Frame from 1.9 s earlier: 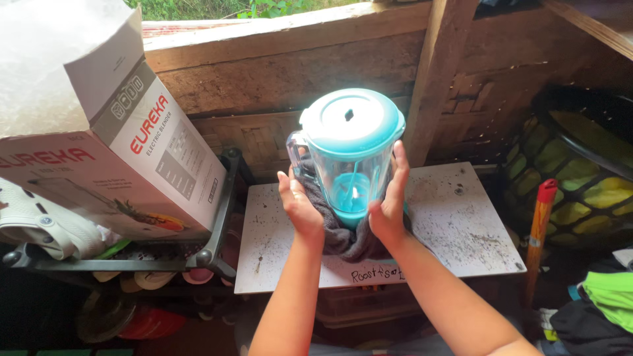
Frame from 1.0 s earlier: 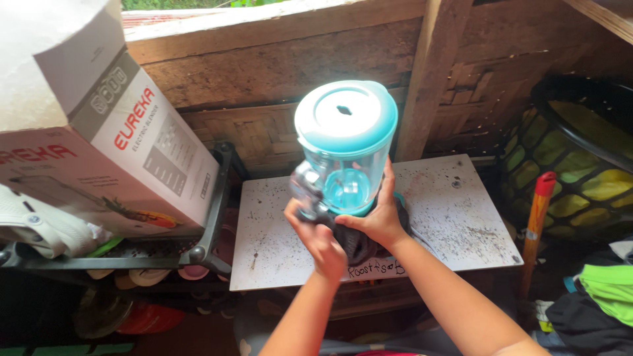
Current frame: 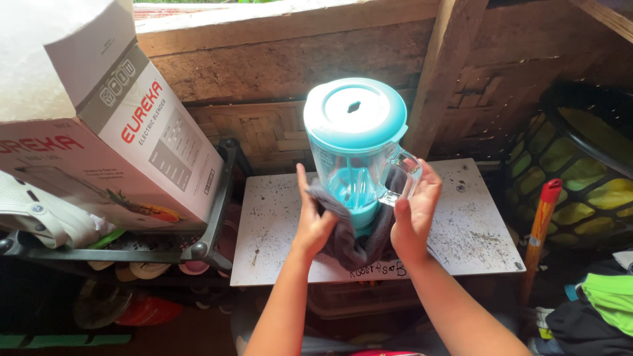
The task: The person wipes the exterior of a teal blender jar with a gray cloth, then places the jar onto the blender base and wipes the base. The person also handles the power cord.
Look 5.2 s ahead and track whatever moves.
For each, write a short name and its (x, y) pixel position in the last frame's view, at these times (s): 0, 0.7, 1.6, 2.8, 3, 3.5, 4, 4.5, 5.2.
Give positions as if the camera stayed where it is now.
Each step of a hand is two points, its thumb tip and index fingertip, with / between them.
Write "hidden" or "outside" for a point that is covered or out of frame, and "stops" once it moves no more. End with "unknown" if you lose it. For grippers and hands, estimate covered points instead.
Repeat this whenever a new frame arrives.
clear blender jar with teal lid: (354, 150) (353, 148) (352, 140) (355, 139) (355, 136) (352, 137) (356, 144) (356, 134) (355, 141)
gray cloth: (346, 232) (350, 239) (351, 227) (360, 228) stops
left hand: (339, 204)/(299, 166) (318, 206)/(309, 198) (322, 203)/(314, 188) (379, 206)/(318, 164) (377, 205)/(318, 165) (376, 206)/(309, 165) (374, 215)/(325, 167) (373, 208)/(336, 169) (367, 214)/(338, 178)
right hand: (400, 202)/(419, 162) (436, 126)/(416, 139) (433, 125)/(414, 139) (428, 89)/(389, 92) (394, 72)/(361, 84) (410, 80)/(364, 81) (392, 166)/(422, 104) (387, 171)/(374, 96) (391, 176)/(413, 107)

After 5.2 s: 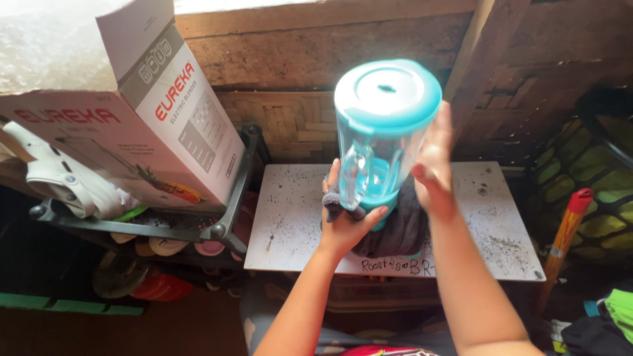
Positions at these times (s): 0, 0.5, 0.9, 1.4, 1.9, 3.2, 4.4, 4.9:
clear blender jar with teal lid: (382, 135) (384, 129) (386, 134) (382, 129) (379, 135) (442, 120) (478, 186) (499, 193)
gray cloth: (376, 225) (380, 210) (373, 223) (375, 224) (375, 225) (374, 229) (385, 211) (393, 220)
left hand: (386, 211)/(359, 173) (382, 208)/(350, 168) (383, 211)/(340, 167) (391, 210)/(355, 161) (391, 205)/(360, 160) (347, 231)/(322, 185) (359, 173)/(369, 166) (385, 223)/(392, 187)
right hand: (418, 173)/(444, 106) (334, 211)/(358, 172) (436, 163)/(428, 160) (455, 113)/(435, 106) (466, 72)/(429, 101) (525, 83)/(478, 89) (519, 155)/(490, 163) (513, 164)/(489, 173)

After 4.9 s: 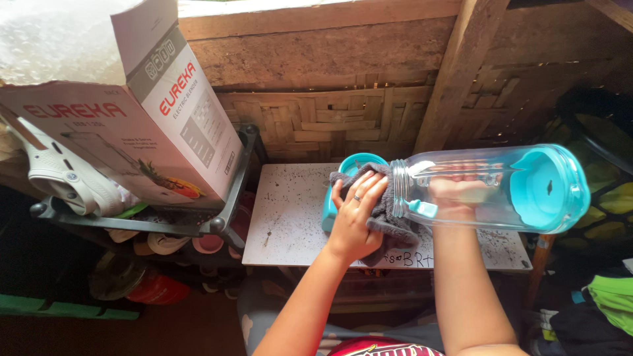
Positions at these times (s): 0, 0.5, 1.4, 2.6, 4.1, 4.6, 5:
clear blender jar with teal lid: (487, 189) (506, 189) (507, 198) (469, 178) (440, 170) (434, 170) (440, 173)
gray cloth: (386, 213) (386, 213) (389, 227) (337, 217) (320, 219) (339, 210) (360, 211)
left hand: (378, 217)/(384, 181) (385, 205)/(390, 185) (401, 221)/(397, 186) (303, 197)/(307, 190) (287, 209)/(297, 197) (353, 217)/(346, 195) (359, 206)/(369, 203)
right hand: (499, 161)/(476, 169) (504, 169)/(484, 178) (517, 163)/(499, 183) (474, 159)/(462, 170) (462, 157)/(447, 171) (468, 159)/(447, 174) (480, 159)/(458, 177)

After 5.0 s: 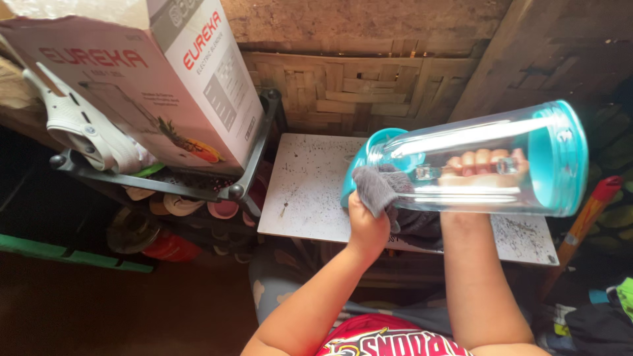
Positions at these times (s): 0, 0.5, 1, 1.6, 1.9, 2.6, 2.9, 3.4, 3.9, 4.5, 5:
clear blender jar with teal lid: (477, 163) (484, 159) (483, 162) (482, 180) (501, 206) (474, 152) (497, 146) (521, 159) (464, 144) (506, 139) (510, 138)
gray cloth: (386, 198) (393, 198) (394, 205) (394, 207) (397, 217) (387, 213) (402, 215) (415, 227) (403, 221) (414, 215) (412, 214)
left hand: (386, 192)/(397, 190) (393, 203)/(398, 182) (409, 222)/(403, 202) (378, 174)/(404, 172) (389, 184)/(415, 188) (364, 197)/(391, 182) (385, 206)/(406, 189) (396, 192)/(431, 185) (364, 194)/(401, 181) (419, 219)/(422, 193) (418, 229)/(419, 199)
right hand: (525, 151)/(498, 169) (516, 151)/(492, 170) (508, 154)/(491, 180) (536, 149)/(515, 172) (546, 139)/(523, 165) (503, 233)/(523, 159) (488, 202)/(540, 133) (539, 233)/(541, 113) (466, 203)/(494, 119) (490, 201)/(544, 126) (495, 198)/(543, 131)

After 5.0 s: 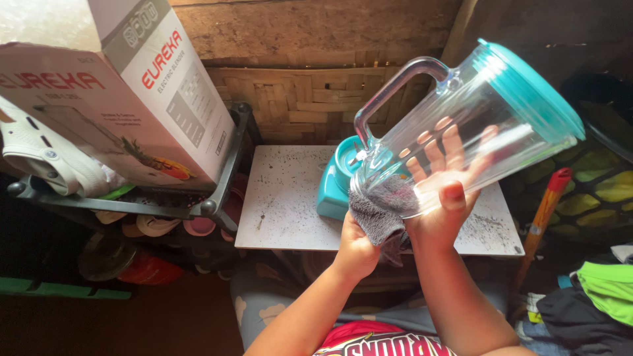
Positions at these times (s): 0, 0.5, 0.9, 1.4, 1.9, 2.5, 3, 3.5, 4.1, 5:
clear blender jar with teal lid: (462, 136) (466, 137) (457, 143) (460, 142) (468, 144) (457, 140) (456, 139) (456, 138) (443, 146) (488, 146)
gray cloth: (382, 213) (379, 216) (374, 213) (380, 217) (383, 218) (383, 217) (383, 220) (386, 220) (387, 222) (400, 222)
left hand: (388, 227)/(388, 198) (366, 211)/(386, 176) (346, 206)/(381, 180) (353, 216)/(387, 188) (370, 223)/(389, 180) (368, 223)/(390, 187) (366, 227)/(388, 186) (374, 232)/(391, 188) (367, 231)/(395, 186) (420, 239)/(418, 211)
right hand: (449, 192)/(492, 129) (441, 197)/(495, 139) (413, 202)/(485, 141) (422, 205)/(487, 140) (428, 208)/(489, 143) (424, 210)/(486, 144) (424, 213)/(481, 135) (436, 210)/(485, 125) (414, 219)/(475, 144) (484, 208)/(497, 124)

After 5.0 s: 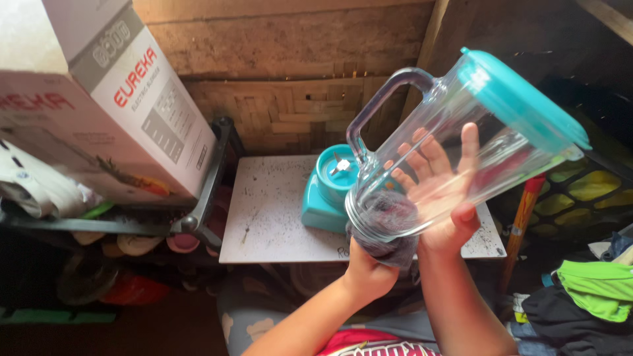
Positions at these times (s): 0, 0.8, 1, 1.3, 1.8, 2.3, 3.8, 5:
clear blender jar with teal lid: (462, 148) (446, 178) (442, 184) (427, 174) (399, 158) (404, 159) (377, 152) (415, 124)
gray cloth: (384, 227) (363, 239) (363, 239) (357, 234) (333, 223) (345, 231) (350, 235) (353, 245)
left hand: (404, 243)/(400, 216) (338, 201)/(371, 194) (336, 200)/(369, 193) (323, 195)/(352, 190) (295, 199)/(330, 183) (312, 240)/(356, 209) (292, 192)/(351, 176) (315, 243)/(361, 206)
right hand: (460, 212)/(470, 125) (494, 141)/(457, 120) (478, 158)/(448, 158) (471, 174)/(442, 185) (472, 180)/(431, 183) (474, 177)/(441, 187) (449, 151)/(438, 173) (494, 145)/(473, 170)

